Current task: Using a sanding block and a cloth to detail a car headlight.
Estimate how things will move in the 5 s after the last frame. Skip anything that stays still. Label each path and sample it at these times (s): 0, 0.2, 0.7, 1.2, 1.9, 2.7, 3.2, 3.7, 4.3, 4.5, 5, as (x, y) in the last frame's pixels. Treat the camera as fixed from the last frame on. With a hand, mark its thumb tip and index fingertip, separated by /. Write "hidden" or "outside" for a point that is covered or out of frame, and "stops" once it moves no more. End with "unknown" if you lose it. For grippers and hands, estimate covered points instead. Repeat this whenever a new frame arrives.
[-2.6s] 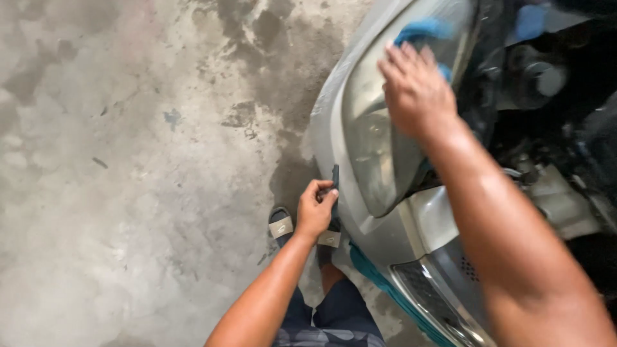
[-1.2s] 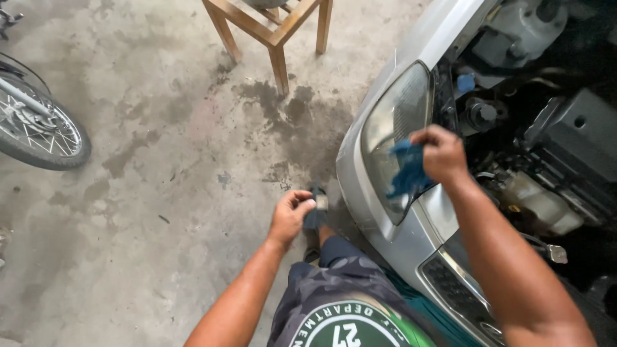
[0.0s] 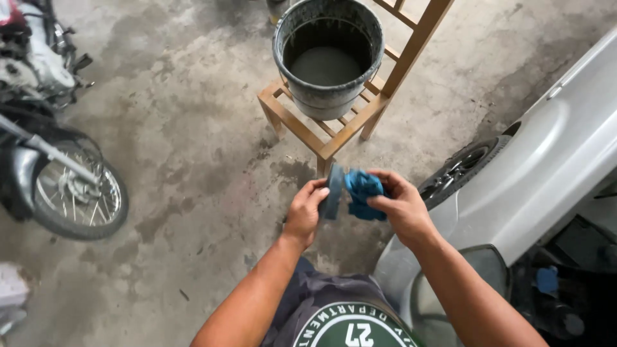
blue cloth: (364, 194) (337, 150) (339, 58) (335, 31) stops
dark grey sanding block: (333, 191) (323, 156) (308, 75) (329, 53) (334, 29) (345, 11) outside outside outside outside (346, 22)
left hand: (324, 191)/(331, 183) (325, 151)/(331, 145) (303, 74)/(308, 72) (320, 51)/(325, 52) (328, 25)/(334, 29) (332, 12)/(337, 9) outside outside outside outside (336, 28)/(342, 35)
right hand: (370, 201)/(366, 174) (336, 144)/(341, 123) (347, 30)/(348, 20) (334, 41)/(326, 50) (341, 25)/(337, 29) (340, 16)/(347, 16) outside outside outside outside (343, 23)/(342, 26)

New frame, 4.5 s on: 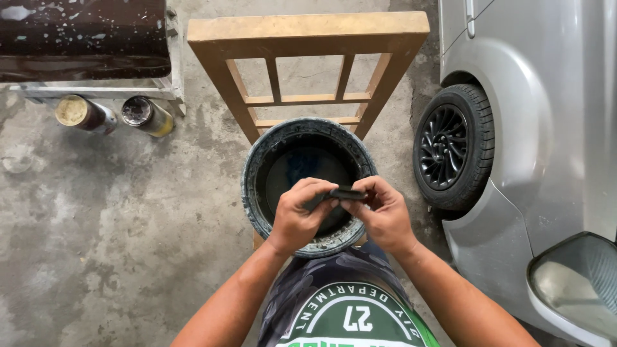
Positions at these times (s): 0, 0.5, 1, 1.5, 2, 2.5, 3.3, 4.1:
blue cloth: (307, 165) (307, 165) (315, 176) (324, 188) (303, 167) (325, 173) (417, 182) (605, 283)
dark grey sanding block: (339, 195) (339, 180) (331, 196) (337, 194) (325, 174) (349, 189) (390, 216) (571, 334)
left hand: (333, 201)/(336, 187) (328, 188)/(332, 182) (315, 190)/(309, 171) (325, 199)/(321, 194) (317, 159)/(306, 156) (333, 168)/(322, 174) (431, 180)/(415, 179) (605, 290)/(603, 270)
right hand: (347, 204)/(353, 193) (340, 187)/(336, 185) (334, 202)/(334, 194) (336, 186)/(335, 187) (322, 171)/(320, 169) (330, 175)/(318, 179) (409, 189)/(398, 182) (594, 338)/(581, 323)

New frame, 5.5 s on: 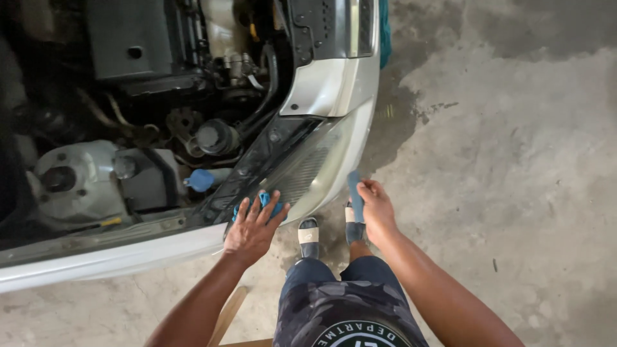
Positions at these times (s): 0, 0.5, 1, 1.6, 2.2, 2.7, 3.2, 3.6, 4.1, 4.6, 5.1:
blue cloth: (264, 203) (337, 122) (303, 171) (334, 139) (336, 142) (334, 143) (335, 143) (330, 122) (337, 136) (340, 145) (337, 143)
dark grey sanding block: (356, 197) (392, 207) (390, 186) (369, 140) (354, 124) (351, 129) hidden hidden hidden hidden hidden
left hand: (270, 228)/(288, 205) (351, 143)/(358, 126) (310, 189)/(314, 173) (336, 160)/(339, 145) (336, 158)/(336, 135) (337, 158)/(337, 137) (336, 160)/(339, 137) stops
right hand: (361, 185)/(358, 183) (398, 197)/(395, 194) (394, 177)/(394, 170) (369, 144)/(368, 136) (354, 130)/(355, 118) (350, 129)/(353, 123) (349, 136)/(350, 124) (347, 137)/(347, 128) (353, 129)/(354, 122) (353, 126)/(354, 120) (348, 133)/(349, 126)

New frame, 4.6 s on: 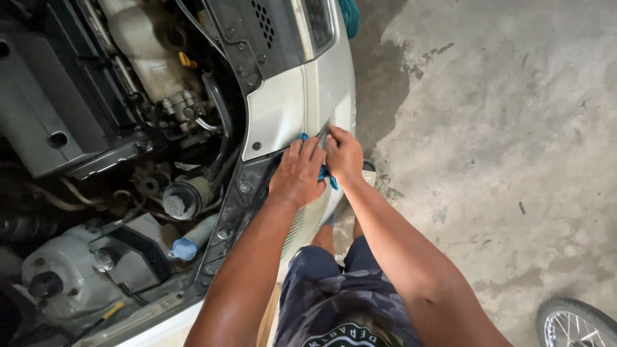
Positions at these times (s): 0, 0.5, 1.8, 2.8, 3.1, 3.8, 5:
right hand: (331, 136)/(332, 126) (328, 147)/(327, 136) (327, 156)/(324, 141) (330, 138)/(330, 126) (330, 147)/(328, 134) (329, 155)/(325, 140) (332, 137)/(330, 127)

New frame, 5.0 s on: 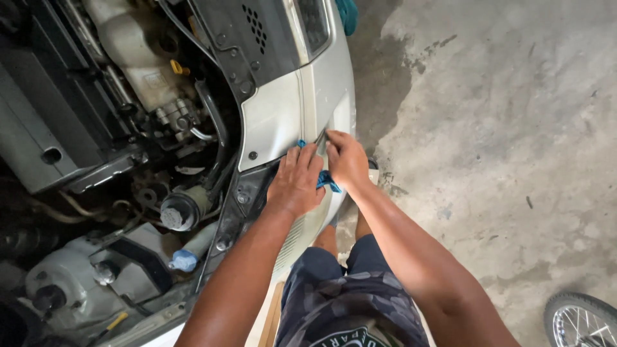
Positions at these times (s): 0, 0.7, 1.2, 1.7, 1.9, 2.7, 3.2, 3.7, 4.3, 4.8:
right hand: (330, 143)/(328, 132) (333, 131)/(330, 121) (331, 134)/(329, 123) (328, 152)/(326, 138) (331, 135)/(330, 126) (333, 130)/(331, 121) (332, 131)/(330, 121) (331, 143)/(329, 134) (330, 142)/(327, 132) (332, 130)/(330, 121)

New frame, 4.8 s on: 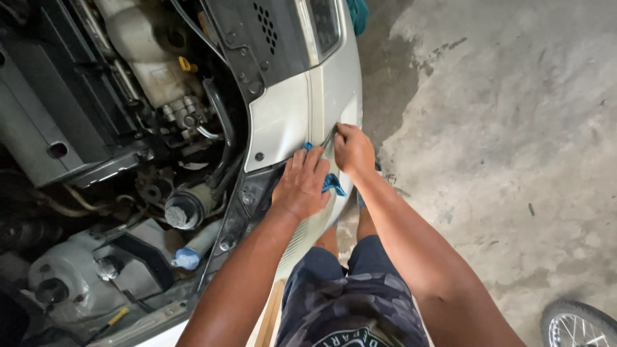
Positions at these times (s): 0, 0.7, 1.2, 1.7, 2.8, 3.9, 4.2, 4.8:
blue cloth: (329, 180) (324, 180) (315, 191) (312, 192) (311, 189) (313, 190) (317, 196) (306, 153)
left hand: (326, 193)/(325, 166) (327, 194)/(326, 165) (317, 212)/(314, 187) (316, 210)/(313, 182) (317, 209)/(315, 183) (318, 212)/(315, 183) (320, 210)/(316, 182) (324, 197)/(323, 168)
right hand: (339, 133)/(337, 124) (335, 153)/(334, 140) (327, 174)/(326, 156) (327, 172)/(325, 152) (326, 187)/(317, 164) (325, 178)/(323, 159) (331, 159)/(331, 148) (330, 158)/(332, 143)

